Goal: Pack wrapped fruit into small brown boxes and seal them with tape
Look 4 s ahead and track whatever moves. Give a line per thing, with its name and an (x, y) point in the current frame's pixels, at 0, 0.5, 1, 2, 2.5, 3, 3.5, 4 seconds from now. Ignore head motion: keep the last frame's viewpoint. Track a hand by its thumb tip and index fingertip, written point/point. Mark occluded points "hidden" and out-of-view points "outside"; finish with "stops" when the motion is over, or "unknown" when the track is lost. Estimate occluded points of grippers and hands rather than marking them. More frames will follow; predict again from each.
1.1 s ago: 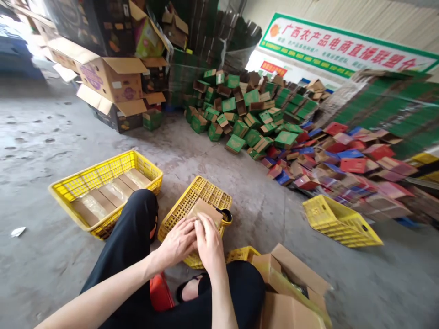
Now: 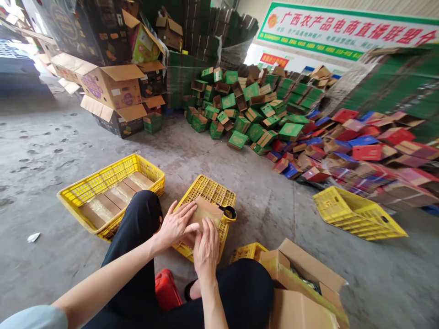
small taped brown cardboard box: (204, 218) (210, 231) (211, 241) (200, 230) stops
left hand: (200, 226)/(199, 206) (191, 218)/(199, 219) unknown
right hand: (198, 230)/(202, 218) (219, 243)/(222, 230) (235, 250)/(243, 242) (203, 234)/(210, 227) (195, 234)/(198, 222) (202, 236)/(207, 225) (200, 246)/(206, 235) (215, 235)/(225, 236)

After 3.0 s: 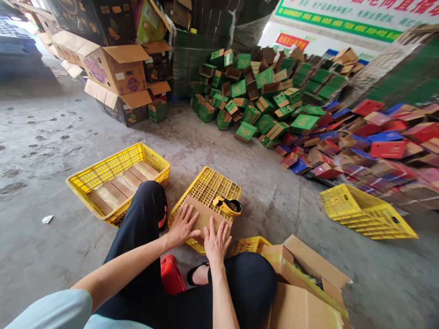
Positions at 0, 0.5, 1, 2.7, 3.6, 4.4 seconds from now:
small taped brown cardboard box: (204, 222) (205, 224) (207, 222) (108, 187) (109, 193) (100, 195)
left hand: (201, 234)/(198, 214) (195, 235)/(195, 216) (186, 214)/(185, 201) (94, 160)/(93, 166) (109, 177)/(96, 175) (149, 175)/(153, 169)
right hand: (207, 229)/(213, 219) (205, 239)/(211, 228) (221, 229)/(230, 229) (103, 191)/(122, 192) (107, 194)/(119, 198) (163, 169)/(160, 172)

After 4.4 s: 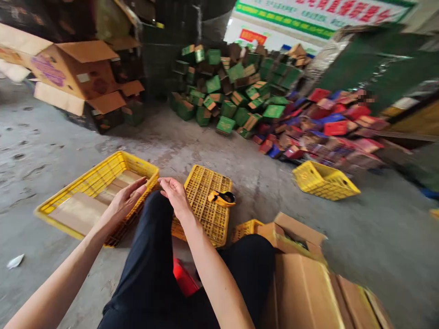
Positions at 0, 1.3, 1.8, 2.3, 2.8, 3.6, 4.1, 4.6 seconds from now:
small brown cardboard box with loose flaps: (303, 292) outside outside (370, 289) (219, 221) (224, 224) (225, 230) (220, 232)
left hand: (146, 187)/(147, 179) (346, 285)/(321, 274) unknown

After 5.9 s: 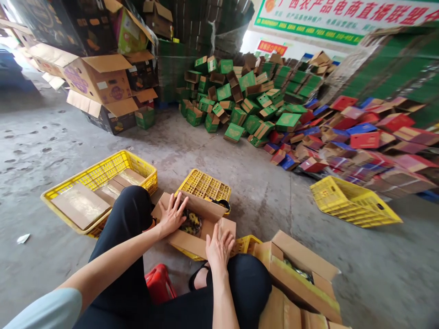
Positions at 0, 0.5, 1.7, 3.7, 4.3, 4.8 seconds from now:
left hand: (183, 215)/(188, 198) (185, 210)/(186, 196) (176, 215)/(181, 198) (182, 211)/(178, 202) stops
right hand: (209, 235)/(217, 224) (199, 244)/(214, 228) unknown

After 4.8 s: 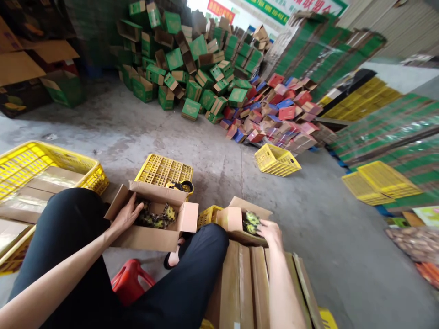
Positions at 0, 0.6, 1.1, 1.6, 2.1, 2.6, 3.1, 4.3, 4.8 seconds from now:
small brown cardboard box with loose flaps: (154, 219) (153, 217) (151, 219) (145, 222) (147, 221) (156, 217) (158, 213) stops
left hand: (142, 202)/(135, 192) (137, 194)/(137, 187) (147, 210)/(145, 202) (146, 213)/(142, 204) (147, 211)/(143, 203) (146, 204)/(145, 197) (147, 202)/(150, 200) (145, 206)/(149, 200) (146, 211)/(151, 211)

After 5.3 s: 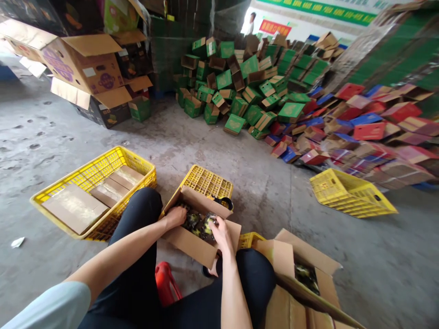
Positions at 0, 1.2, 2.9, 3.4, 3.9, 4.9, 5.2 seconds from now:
left hand: (192, 217)/(189, 220) (193, 204)/(189, 205) unknown

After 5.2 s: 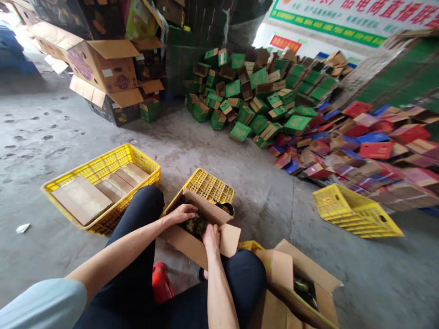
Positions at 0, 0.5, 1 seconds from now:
left hand: (194, 217)/(197, 211) (204, 219)/(211, 219) (198, 217)/(200, 208)
right hand: (206, 232)/(205, 226) (217, 231)/(219, 221) (215, 225)/(215, 222)

